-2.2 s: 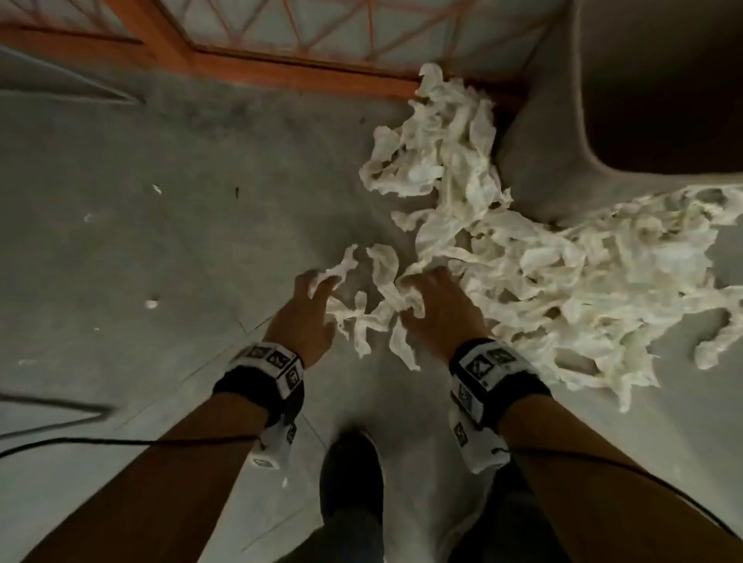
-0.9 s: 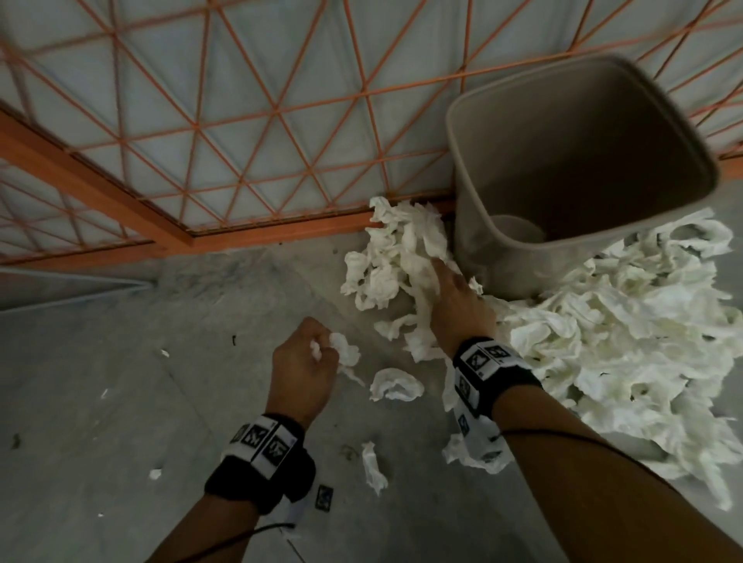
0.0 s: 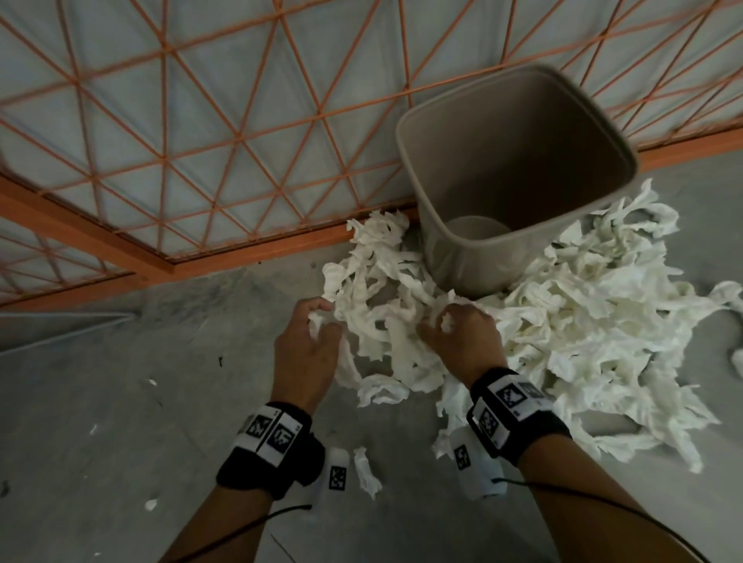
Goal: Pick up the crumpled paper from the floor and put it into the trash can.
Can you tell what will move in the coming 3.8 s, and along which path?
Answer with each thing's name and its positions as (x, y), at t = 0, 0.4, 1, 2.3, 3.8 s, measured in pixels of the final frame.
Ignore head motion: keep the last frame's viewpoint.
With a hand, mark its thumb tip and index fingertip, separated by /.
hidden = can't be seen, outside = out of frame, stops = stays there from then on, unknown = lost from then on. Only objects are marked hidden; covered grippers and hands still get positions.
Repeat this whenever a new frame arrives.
bunch of crumpled white paper: (389, 331) (402, 336) (397, 351) (437, 355) (400, 391)
left hand: (333, 323)/(333, 309) (371, 331)/(372, 331) (386, 335)/(388, 328) (420, 359)/(429, 342) (373, 433)/(360, 410)
right hand: (425, 327)/(437, 331) (442, 333)/(429, 300) (389, 382)/(405, 362) (450, 353)/(461, 333) (410, 356)/(397, 307)

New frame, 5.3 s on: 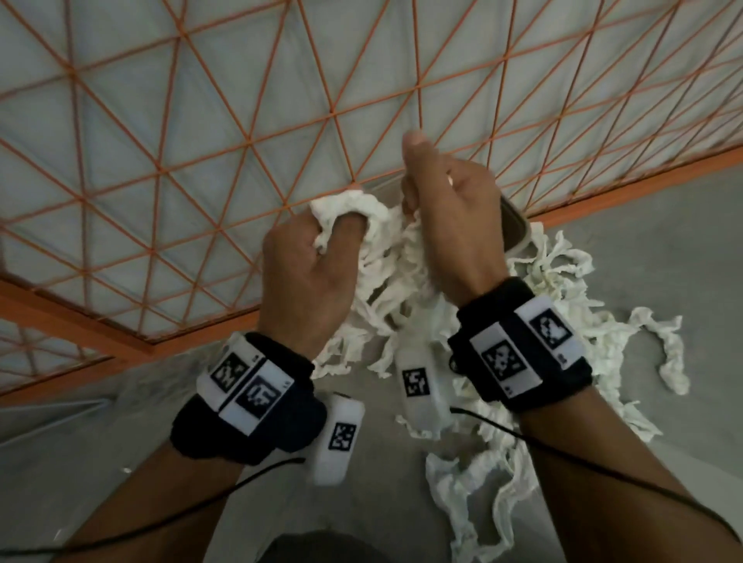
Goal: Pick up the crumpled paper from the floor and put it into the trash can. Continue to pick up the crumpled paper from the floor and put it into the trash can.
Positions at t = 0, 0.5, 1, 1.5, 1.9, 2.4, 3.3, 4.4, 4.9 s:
bunch of crumpled white paper: (383, 255) (441, 216) (439, 269) stops
bunch of crumpled white paper: (339, 330) (339, 330) (339, 330) (363, 333) (338, 323) (373, 388) (411, 375) (446, 374) (473, 368)
left hand: (358, 202)/(381, 202) (452, 215)/(450, 178) (326, 281)/(331, 269) (363, 348)/(364, 332) (321, 326)/(331, 308) (377, 416)/(367, 398) (405, 386)/(393, 388) (424, 376)/(417, 371) (453, 392)/(443, 384)
right hand: (413, 129)/(426, 213) (474, 144)/(447, 157) (439, 241)/(415, 241) (394, 394)/(373, 360) (390, 391)/(377, 353) (409, 379)/(406, 376) (423, 366)/(426, 341) (479, 389)/(489, 360) (499, 371)/(527, 325)

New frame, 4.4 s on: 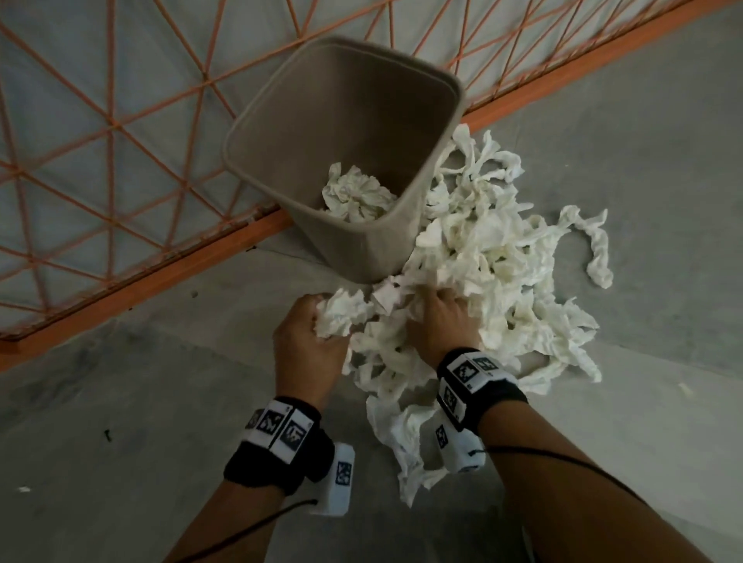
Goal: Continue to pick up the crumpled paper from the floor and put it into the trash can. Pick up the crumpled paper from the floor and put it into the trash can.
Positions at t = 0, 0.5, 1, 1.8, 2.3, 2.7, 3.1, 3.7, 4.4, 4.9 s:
bunch of crumpled white paper: (377, 311) (407, 300) (406, 309) (389, 315) outside (352, 114) (347, 178) stops
large bunch of crumpled white paper: (499, 284) (499, 284) (499, 284) (499, 284) (499, 284) (499, 284) (499, 284) (466, 330) (448, 345) (442, 346)
left hand: (346, 321)/(337, 317) (385, 330)/(373, 323) (379, 343)/(381, 294) (334, 335)/(347, 320) outside (382, 145)/(356, 90) (351, 230)/(360, 219) (380, 314)/(385, 306) (402, 411)/(385, 398) (384, 341)/(384, 335)
right hand: (413, 322)/(421, 289) (429, 299)/(454, 243) (416, 311)/(435, 314) (459, 284)/(461, 280) outside (374, 88)/(342, 39) (501, 102)/(478, 57) (466, 322)/(486, 264) (480, 274)/(485, 307) (495, 312)/(504, 300)

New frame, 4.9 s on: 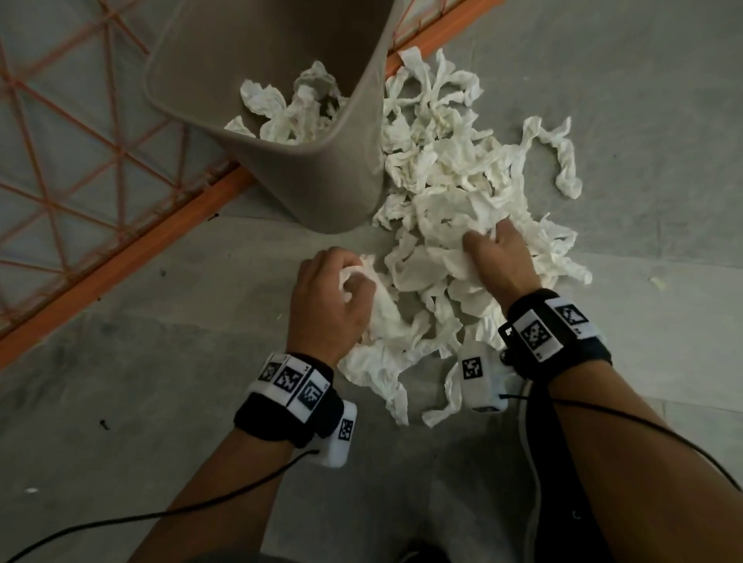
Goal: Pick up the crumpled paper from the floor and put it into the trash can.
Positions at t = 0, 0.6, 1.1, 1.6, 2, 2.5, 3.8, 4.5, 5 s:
large bunch of crumpled white paper: (424, 284) (429, 288) (410, 303) (424, 288) (409, 291) (414, 309) (506, 295) (472, 284) (473, 282)
left hand: (359, 278)/(359, 273) (364, 270)/(355, 264) (366, 309)/(344, 315) (378, 299)/(371, 260) (348, 253)/(348, 249) (350, 366)/(357, 338) (462, 385)/(455, 364) (443, 279)/(463, 242) (478, 313)/(477, 288)
right hand: (467, 233)/(476, 222) (472, 289)/(462, 240) (459, 277)/(459, 278) (453, 289)/(454, 286) (433, 305)/(416, 272) (434, 290)/(434, 285) (535, 282)/(536, 265) (495, 294)/(502, 293) (483, 295)/(470, 288)

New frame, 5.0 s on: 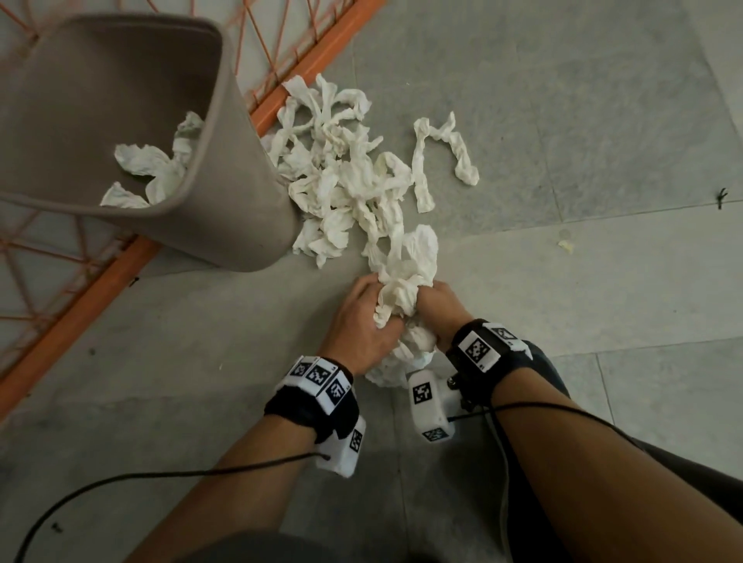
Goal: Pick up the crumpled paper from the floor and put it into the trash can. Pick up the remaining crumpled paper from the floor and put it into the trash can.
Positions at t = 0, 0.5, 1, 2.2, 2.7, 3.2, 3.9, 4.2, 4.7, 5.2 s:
large bunch of crumpled white paper: (403, 284) (380, 233) (266, 6) (161, 102) (154, 128) stops
bunch of crumpled white paper strips: (337, 163) (337, 163) (337, 163) (337, 163) (338, 181) (333, 185) (345, 196) (367, 213) (370, 214) (378, 192)
left hand: (402, 315)/(398, 292) (387, 280)/(354, 217) (229, 13)/outside (88, 55)/(87, 3) (419, 346)/(406, 314) (319, 269)/(325, 276) (335, 224)/(326, 214) (342, 230)/(332, 225) (337, 224)/(336, 205) (353, 201)/(331, 169)
right hand: (408, 296)/(397, 292) (366, 244)/(350, 249) outside (120, 94)/(48, 45) (385, 191)/(371, 156) (371, 228)/(368, 210) (374, 195)/(395, 208) (418, 173)/(410, 141) (415, 189)/(414, 184) (435, 161)/(442, 157)

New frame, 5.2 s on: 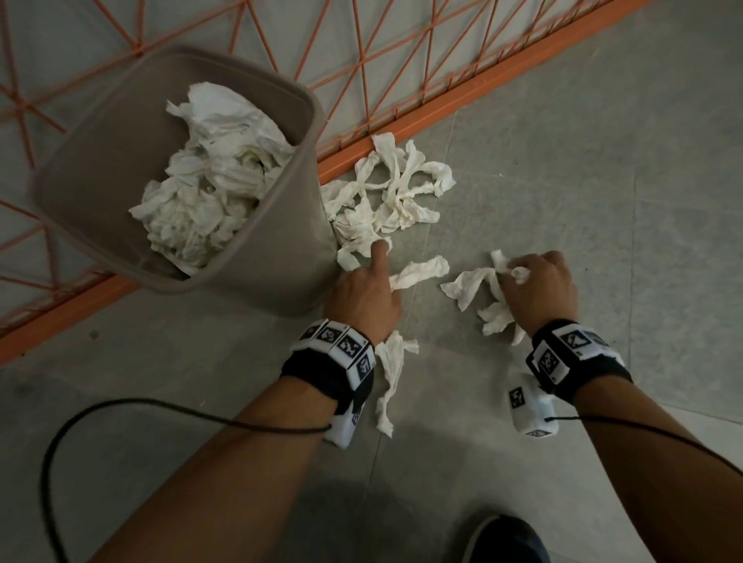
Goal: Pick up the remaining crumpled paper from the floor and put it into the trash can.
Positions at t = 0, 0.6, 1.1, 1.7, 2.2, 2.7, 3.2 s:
bunch of crumpled white paper strips: (430, 273) (407, 243) (413, 253) (401, 223) (411, 224) (426, 242) (423, 235)
left hand: (398, 289)/(387, 249) (406, 301)/(394, 293) (396, 373)/(388, 335) (405, 361)/(400, 345) (383, 251)/(375, 202) (414, 268)/(399, 267) (391, 233)/(356, 184)
right hand: (502, 272)/(512, 267) (418, 233)/(409, 186) (435, 212)/(443, 237) (406, 193)/(416, 152) (446, 240)/(442, 230) (430, 200)/(425, 175) (448, 232)/(446, 223)

